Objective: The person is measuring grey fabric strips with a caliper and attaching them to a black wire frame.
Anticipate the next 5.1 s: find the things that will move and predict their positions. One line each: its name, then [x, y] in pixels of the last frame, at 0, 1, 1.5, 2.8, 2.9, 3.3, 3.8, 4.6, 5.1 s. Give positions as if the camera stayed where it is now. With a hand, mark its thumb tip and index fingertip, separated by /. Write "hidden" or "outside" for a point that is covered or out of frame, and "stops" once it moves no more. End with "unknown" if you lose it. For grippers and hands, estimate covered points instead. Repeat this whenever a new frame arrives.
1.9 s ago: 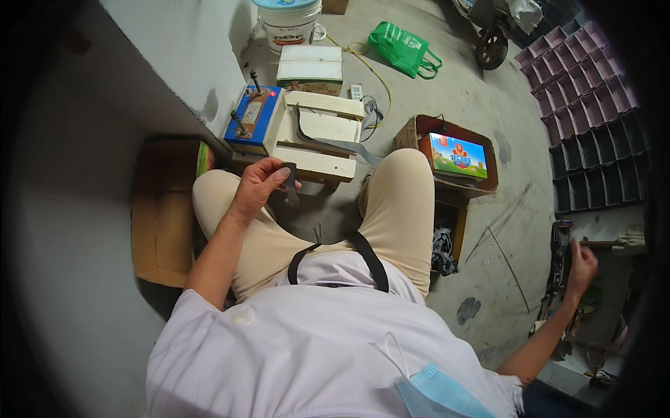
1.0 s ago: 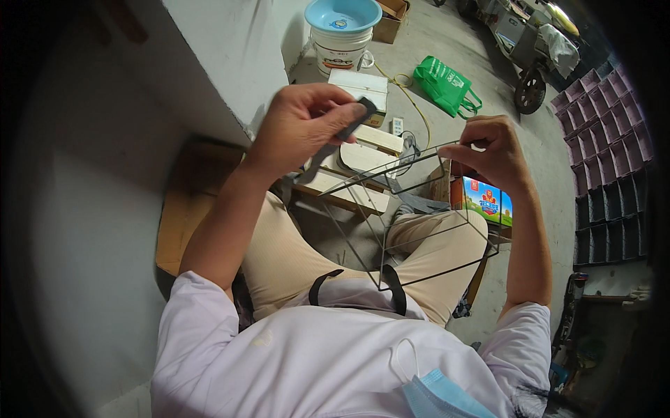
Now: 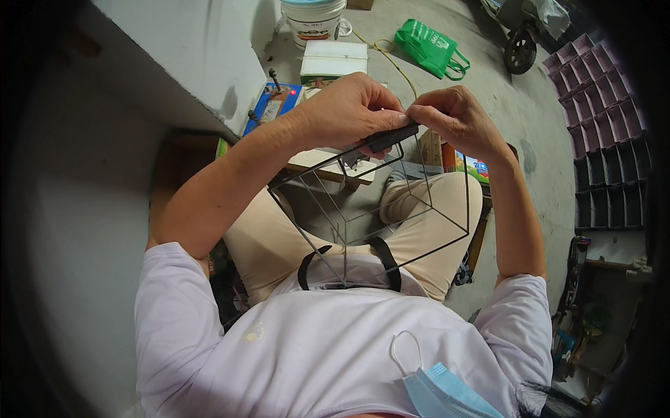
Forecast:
grey fabric strip: [383, 139] [378, 150] [376, 147] [357, 135] [360, 135] [362, 138] [366, 132] stops
left hand: [407, 119]/[403, 131] [395, 141]/[396, 146] [383, 143]/[384, 146] [335, 134]/[334, 136] [334, 135]/[336, 137] [331, 139]/[331, 144] [329, 133]/[329, 142] [332, 131]/[334, 139] [335, 134]/[336, 136]
right hand: [416, 113]/[425, 126] [420, 143]/[411, 134] [416, 143]/[411, 137] [432, 132]/[430, 129] [434, 133]/[432, 129] [433, 134]/[430, 128] [436, 132]/[432, 127] [439, 131]/[435, 127] [440, 137]/[438, 132]

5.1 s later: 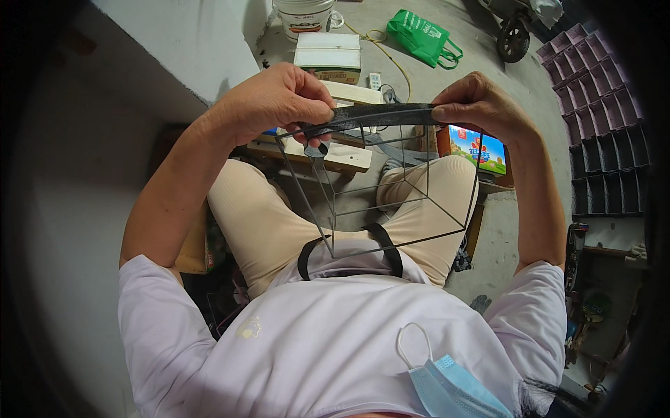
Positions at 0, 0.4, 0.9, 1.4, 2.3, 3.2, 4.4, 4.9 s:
black wire frame: [379, 184] [381, 186] [380, 186] [385, 187] [554, 199] [469, 317] hidden hidden
grey fabric strip: [364, 116] [366, 116] [367, 116] [372, 116] [334, 140] [348, 174] [324, 151] [325, 149]
left hand: [332, 116]/[334, 118] [337, 114]/[337, 118] [338, 113]/[339, 114] [345, 110]/[345, 115] [311, 122]/[320, 116] [338, 162]/[343, 163] [320, 158]/[322, 153] [321, 156]/[326, 151]
right hand: [437, 118]/[435, 114] [439, 117]/[435, 112] [440, 117]/[436, 113] [444, 115]/[441, 113] [624, 237]/[620, 231] [468, 338]/[466, 343] [331, 153]/[330, 155] [331, 149]/[332, 147]

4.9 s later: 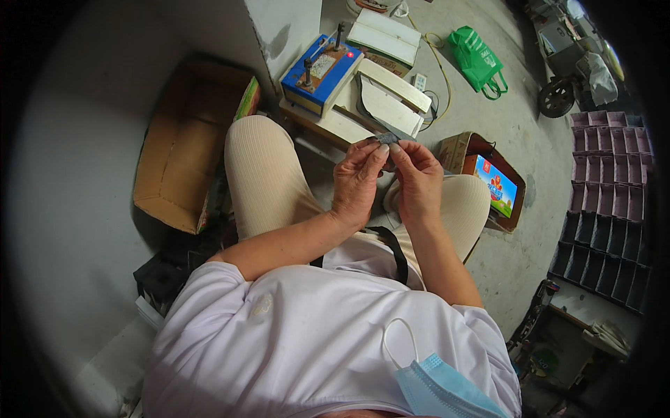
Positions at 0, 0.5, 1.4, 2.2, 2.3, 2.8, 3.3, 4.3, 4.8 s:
grey fabric strip: [388, 144] [372, 119] [332, 49] [453, 49] [461, 52] [471, 56] [472, 58] [448, 52] [400, 62]
left hand: [382, 150]/[387, 146] [357, 126]/[368, 126] [283, 31]/[280, 40] [301, 80]/[288, 62] [300, 82]/[290, 62] [297, 65]/[298, 60] [300, 62]/[301, 64] [290, 53]/[290, 60] [286, 68]/[289, 74]
right hand: [396, 147]/[396, 145] [382, 125]/[382, 125] [343, 52]/[347, 54] [492, 7]/outside [506, 12]/outside [522, 23]/[503, 5] [522, 25]/[506, 7] [466, 8]/[455, 0] [415, 12]/[413, 12]

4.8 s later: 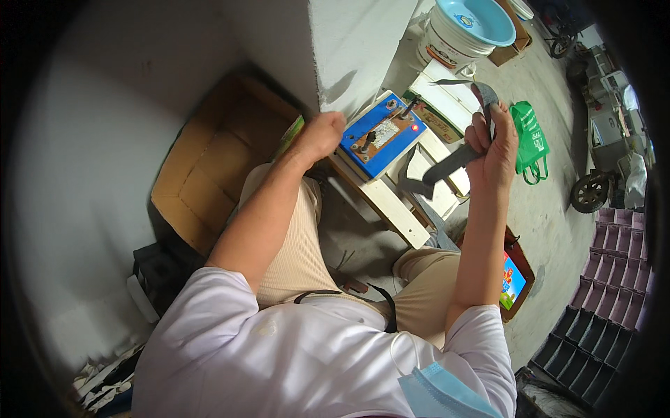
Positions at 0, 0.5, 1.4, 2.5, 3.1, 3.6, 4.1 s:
grey fabric strip: [459, 160] [414, 161] [446, 143] [386, 108] stops
left hand: [341, 119]/[343, 125] [335, 148]/[337, 141] [357, 100]/[359, 113] [353, 91]/[341, 101] [347, 90]/[341, 98] stops
right hand: [493, 109]/[490, 107] [437, 123]/[436, 121] [461, 101]/[461, 102] [400, 118]/[401, 123] [400, 118]/[400, 122] [400, 116]/[404, 125] [401, 120]/[404, 127]

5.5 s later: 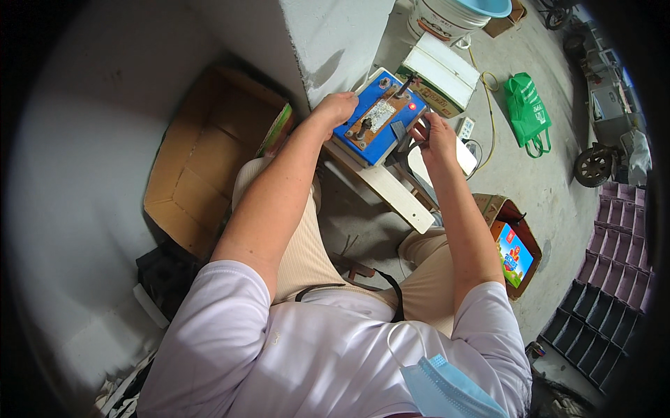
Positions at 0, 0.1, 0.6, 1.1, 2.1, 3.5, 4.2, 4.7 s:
grey fabric strip: [408, 136] [408, 136] [408, 138] [409, 143] [416, 129] [438, 87] [388, 95] [379, 90]
left hand: [360, 98]/[356, 95] [361, 99]/[356, 96] [361, 100]/[356, 96] [352, 94]/[354, 97] [360, 101]/[356, 93] [380, 74]/[409, 100] [345, 74]/[334, 83] [336, 69]/[329, 74]
right hand: [427, 114]/[425, 114] [427, 113]/[425, 114] [427, 113]/[426, 114] [435, 112]/[433, 113] [430, 105]/[429, 106] [449, 90]/[449, 89] [404, 102]/[408, 112] [395, 98]/[398, 105]

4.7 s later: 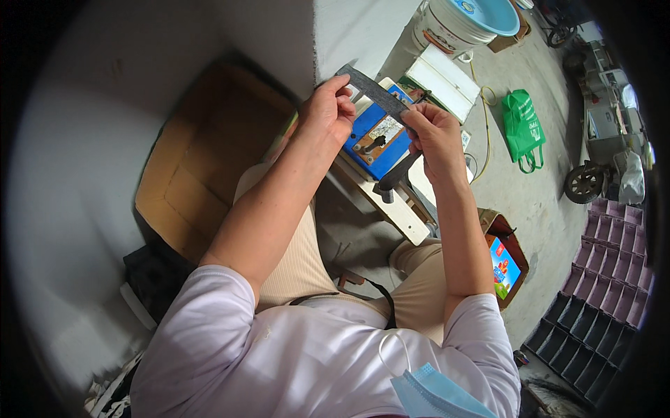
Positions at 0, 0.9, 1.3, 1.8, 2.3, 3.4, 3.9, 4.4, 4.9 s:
grey fabric strip: [389, 103] [485, 106] [410, 162] [397, 176] [396, 176] [425, 128] [403, 115] [394, 103] [391, 103]
left hand: [346, 77]/[339, 82] [352, 89]/[353, 91] [356, 131]/[355, 129] [355, 131]/[354, 132] [352, 130]/[354, 128] [392, 95]/[409, 123] [369, 86]/[360, 93] [352, 79]/[341, 85] [347, 75]/[340, 84]
right hand: [406, 114]/[408, 122] [490, 111]/[486, 118] [416, 148]/[408, 153] [411, 146]/[401, 152] [410, 144]/[400, 149] [440, 149]/[436, 150] [420, 131]/[418, 135] [407, 110]/[407, 115] [407, 109]/[406, 115]

